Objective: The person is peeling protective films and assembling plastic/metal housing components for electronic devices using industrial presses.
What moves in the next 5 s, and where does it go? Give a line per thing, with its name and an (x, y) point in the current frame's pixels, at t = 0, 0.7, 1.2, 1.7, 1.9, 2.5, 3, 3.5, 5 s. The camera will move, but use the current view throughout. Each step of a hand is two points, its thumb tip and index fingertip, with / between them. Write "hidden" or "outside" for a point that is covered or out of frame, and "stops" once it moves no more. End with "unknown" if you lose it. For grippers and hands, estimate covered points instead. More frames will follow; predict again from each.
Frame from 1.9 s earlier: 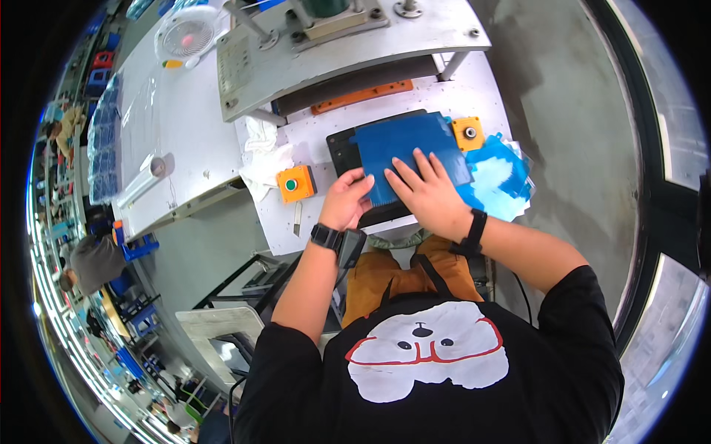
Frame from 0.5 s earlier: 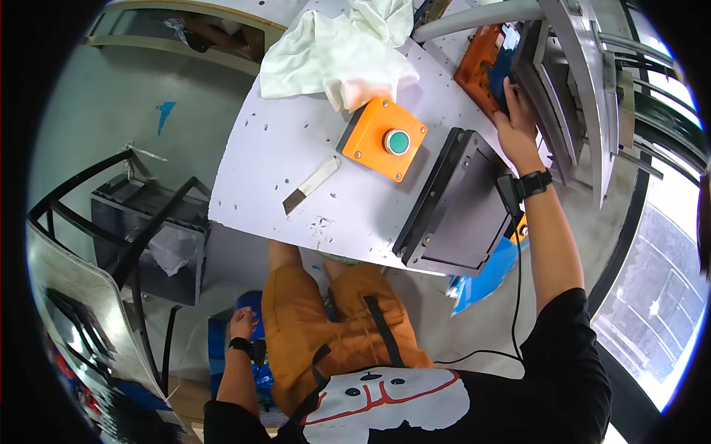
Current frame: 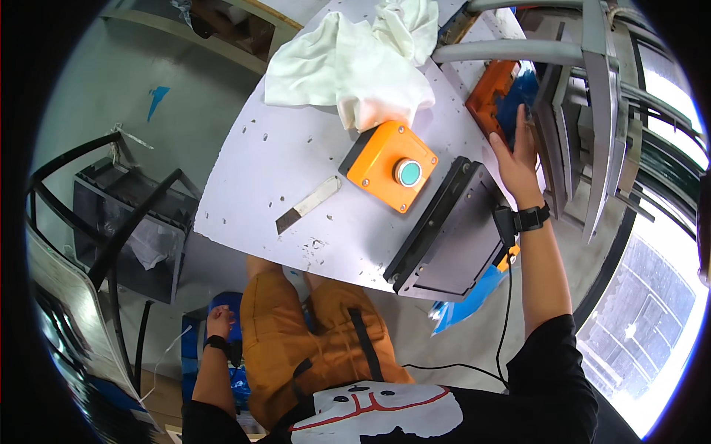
blue film-covered housing panel: (517, 102) (522, 96) (523, 104) (517, 125) (517, 125) hidden hidden hidden hidden
thin ribbed mesh sheet: (467, 302) (467, 302) (467, 302) (467, 302) (467, 302) (467, 302) (467, 302) (461, 280) (160, 396)
left hand: (225, 307)/(228, 308) (223, 301)/(225, 303) (227, 304)/(229, 307) (220, 296)/(220, 294) (296, 257)/(289, 242) (352, 142)/(322, 110) (321, 136)/(295, 109) (234, 350)/(226, 347) (195, 412)/(194, 409)
right hand: (492, 135)/(516, 106) (518, 101)/(530, 92) (519, 101)/(536, 95) (505, 178)/(517, 152) (519, 247)/(527, 235) (498, 247)/(497, 240) (502, 250)/(504, 243) (448, 288)/(471, 269) (149, 388)/(153, 369)

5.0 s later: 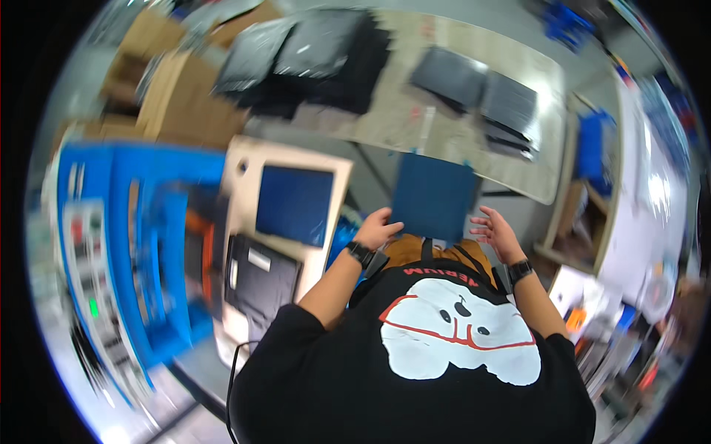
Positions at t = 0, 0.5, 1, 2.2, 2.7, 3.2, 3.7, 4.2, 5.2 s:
thin ribbed mesh sheet: (433, 198) (400, 254) (345, 257) hidden hidden (278, 195) stops
black plastic housing cover: hidden (195, 265) (195, 265) (191, 262) (189, 271) (208, 317) (225, 267) (350, 22) (331, 39)
left hand: (402, 225)/(398, 223) (386, 290)/(382, 285) (311, 338)/(308, 338) (473, 333)/(475, 333) (453, 333)/(456, 331) (398, 345)/(398, 347) (334, 300)/(330, 302) (340, 292)/(336, 295) (396, 317)/(392, 321)
right hand: (489, 213)/(479, 212) (418, 219)/(411, 220) (358, 238)/(353, 233) (202, 285)/(191, 269) (197, 293)/(185, 276) (235, 318)/(227, 325) (281, 244)/(245, 237) outside/(386, 9) (380, 9)/(373, 2)

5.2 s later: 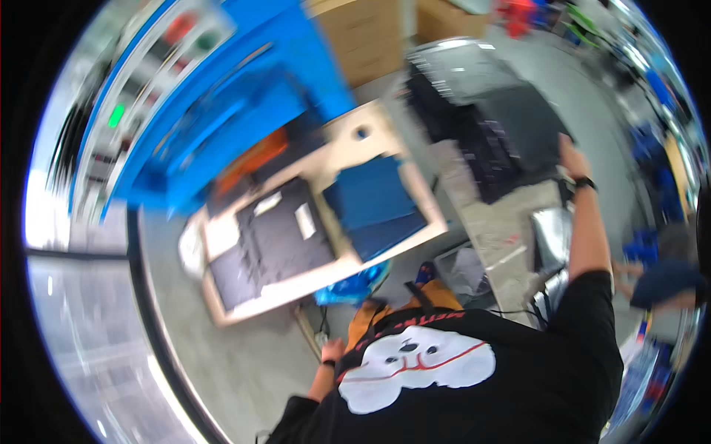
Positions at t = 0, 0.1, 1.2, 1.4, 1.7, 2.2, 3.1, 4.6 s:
thin ribbed mesh sheet: (372, 193) (372, 193) (402, 182) (409, 170) (401, 173) (385, 191) stops
gray plastic housing cover: (235, 276) (235, 276) (235, 276) (235, 276) (237, 280) (244, 279) (225, 228) (246, 144)
left hand: (348, 340)/(342, 340) (338, 338)/(337, 339) (266, 309)/(268, 309) (265, 306)/(267, 306) (251, 299)/(240, 295) (232, 298)/(230, 294) (214, 246)/(213, 246) (228, 164)/(224, 158)
right hand: (573, 149)/(573, 137) (562, 147)/(563, 139) (417, 197)/(441, 188) (428, 178)/(438, 174) (423, 188)/(433, 180) (259, 279)/(259, 273) (242, 214)/(243, 213) (266, 206)/(270, 193)

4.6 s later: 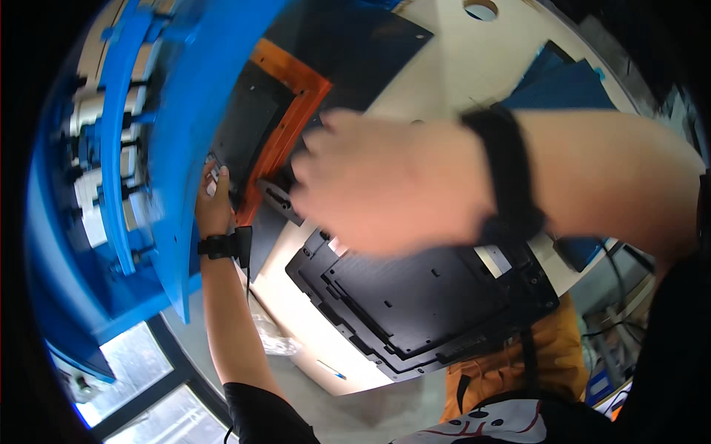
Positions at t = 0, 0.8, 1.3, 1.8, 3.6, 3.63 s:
thin ribbed mesh sheet: (561, 94) (561, 94) (561, 94) (561, 94) (650, 354) (645, 357)
left hand: (227, 168)/(218, 162) (235, 355)/(229, 346) (110, 343)/(88, 364) (204, 391)/(187, 382) (530, 437)/(569, 427) (523, 435)/(563, 424)

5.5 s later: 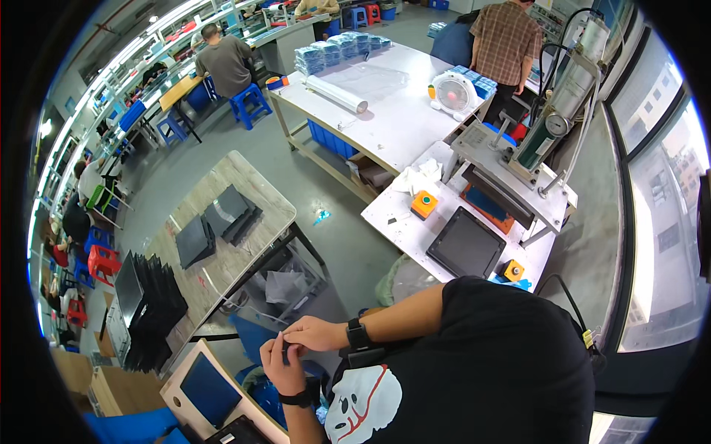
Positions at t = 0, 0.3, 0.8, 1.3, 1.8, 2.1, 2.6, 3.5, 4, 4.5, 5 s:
thin ribbed mesh sheet: (260, 339) (256, 343) (246, 338) (289, 338) (275, 337) (277, 333) (277, 338) (289, 336) (306, 337) (306, 330) (311, 327)
blue protective film: hidden hidden hidden hidden hidden hidden (260, 333) (268, 329) (271, 338) (275, 343) (278, 345)
left hand: (287, 344)/(280, 337) (275, 348)/(272, 346) (259, 344)/(257, 342) (290, 331)/(293, 337) (285, 341)/(285, 345) (294, 332)/(285, 329) (283, 330)/(283, 335) (285, 325)/(279, 327) (278, 319)/(282, 333) (276, 323)/(283, 337) (272, 332)/(279, 346)
right hand: (285, 338)/(278, 344) (281, 340)/(275, 346) (282, 347)/(271, 347) (290, 326)/(292, 335) (301, 332)/(306, 335) (296, 333)/(299, 336) (298, 328)/(303, 329) (302, 332)/(306, 330) (308, 325)/(313, 325) (315, 319)/(319, 319) (319, 316)/(324, 315)

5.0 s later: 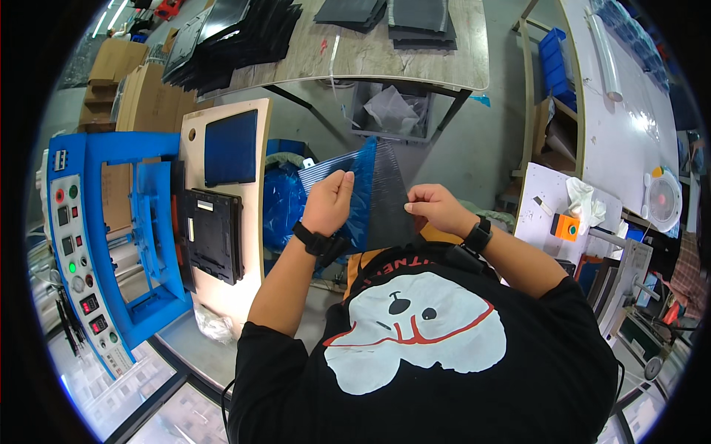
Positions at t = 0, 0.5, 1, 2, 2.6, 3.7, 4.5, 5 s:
thin ribbed mesh sheet: (387, 196) (392, 195) (405, 195) (388, 168) (261, 193) (222, 224) (215, 235) (215, 228)
blue protective film: (342, 191) (343, 195) (345, 199) (301, 212) hidden hidden hidden hidden
left hand: (350, 174)/(342, 192) (335, 172)/(328, 192) (313, 183)/(314, 202) (278, 223)/(289, 227) (308, 256)/(312, 255) (323, 322)/(328, 320) (228, 276)/(220, 272) (232, 269)/(225, 265)
right hand: (407, 206)/(412, 210) (417, 200)/(421, 204) (436, 195)/(438, 200) (424, 161)/(427, 164) (272, 184)/(271, 184) (195, 212)/(199, 210) stops

